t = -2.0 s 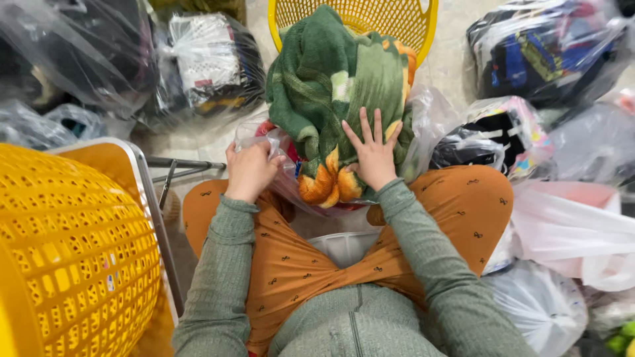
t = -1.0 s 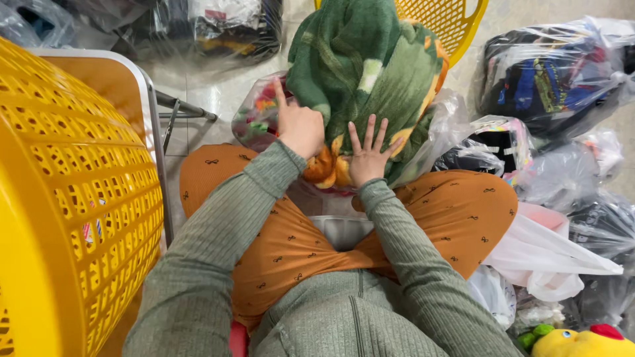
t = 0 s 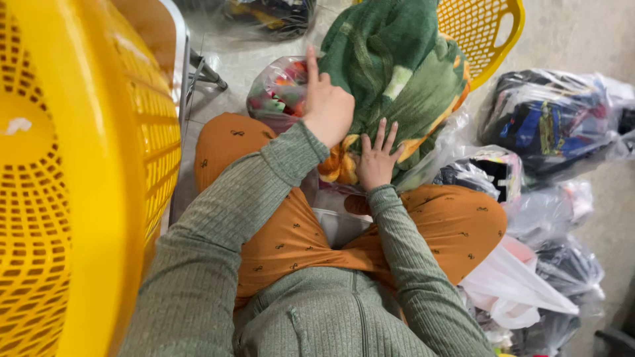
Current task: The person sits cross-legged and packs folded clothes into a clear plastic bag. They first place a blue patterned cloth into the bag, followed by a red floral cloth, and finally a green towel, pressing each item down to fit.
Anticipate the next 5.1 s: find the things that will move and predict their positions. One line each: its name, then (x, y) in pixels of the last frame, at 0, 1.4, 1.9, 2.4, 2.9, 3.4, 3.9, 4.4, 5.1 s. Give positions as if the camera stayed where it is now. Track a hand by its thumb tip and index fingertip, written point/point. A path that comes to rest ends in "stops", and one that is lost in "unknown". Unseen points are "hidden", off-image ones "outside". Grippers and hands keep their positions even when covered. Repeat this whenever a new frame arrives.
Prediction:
green floral towel: (395, 91) (388, 90) (389, 95) (397, 95) (403, 80) (387, 78) (383, 85) (384, 76) (392, 84)
clear plastic bag: (352, 159) (348, 151) (356, 147) (360, 149) (364, 147) (351, 141) (347, 151) (347, 143) (354, 150)
left hand: (341, 106)/(328, 113) (335, 74)/(328, 56) (329, 92)/(328, 64) (337, 54)/(332, 66) (368, 69)/(356, 73) (376, 92)/(363, 93) (372, 82)/(361, 83) (371, 91)/(369, 91) (354, 67)/(354, 77)
right hand: (351, 154)/(364, 136) (349, 137)/(356, 127) (409, 61)/(458, 44) (440, 100)/(457, 84) (345, 174)/(347, 134) (327, 123)/(333, 97) (335, 163)/(352, 126) (333, 136)/(338, 105) (380, 124)/(373, 119)

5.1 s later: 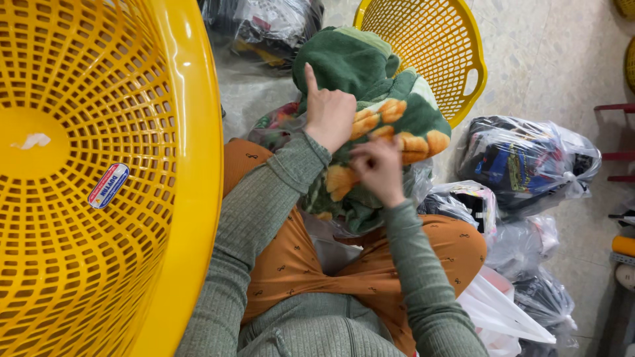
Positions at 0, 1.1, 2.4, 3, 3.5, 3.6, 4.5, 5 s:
green floral towel: (369, 124) (370, 140) (366, 127) (364, 133) (359, 122) (362, 120) (362, 128) (361, 134)
left hand: (339, 109)/(339, 116) (349, 142)/(348, 142) (367, 131)/(363, 131) (363, 124)/(359, 126) (360, 139)/(356, 140) (358, 129)/(352, 128) (362, 138)/(351, 132) (357, 137)/(348, 103)
right hand: (359, 157)/(353, 153) (340, 222)/(338, 207) (331, 195)/(336, 178) (352, 191)/(360, 154) (283, 170)/(285, 142) (288, 166)/(288, 141) (368, 189)/(369, 170) (370, 197)/(390, 175)

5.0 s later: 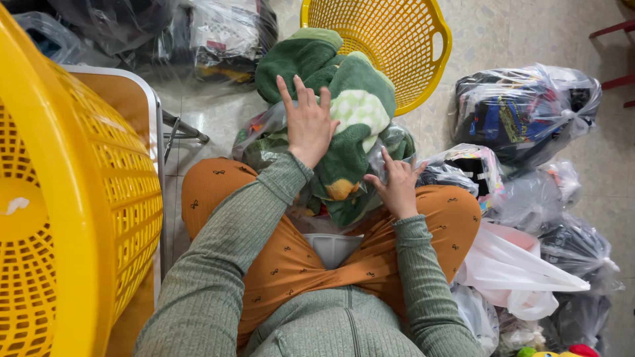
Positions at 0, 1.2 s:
left hand: (337, 123)/(318, 89) (369, 121)/(349, 65)
right hand: (367, 179)/(385, 152) (371, 160)/(376, 163)

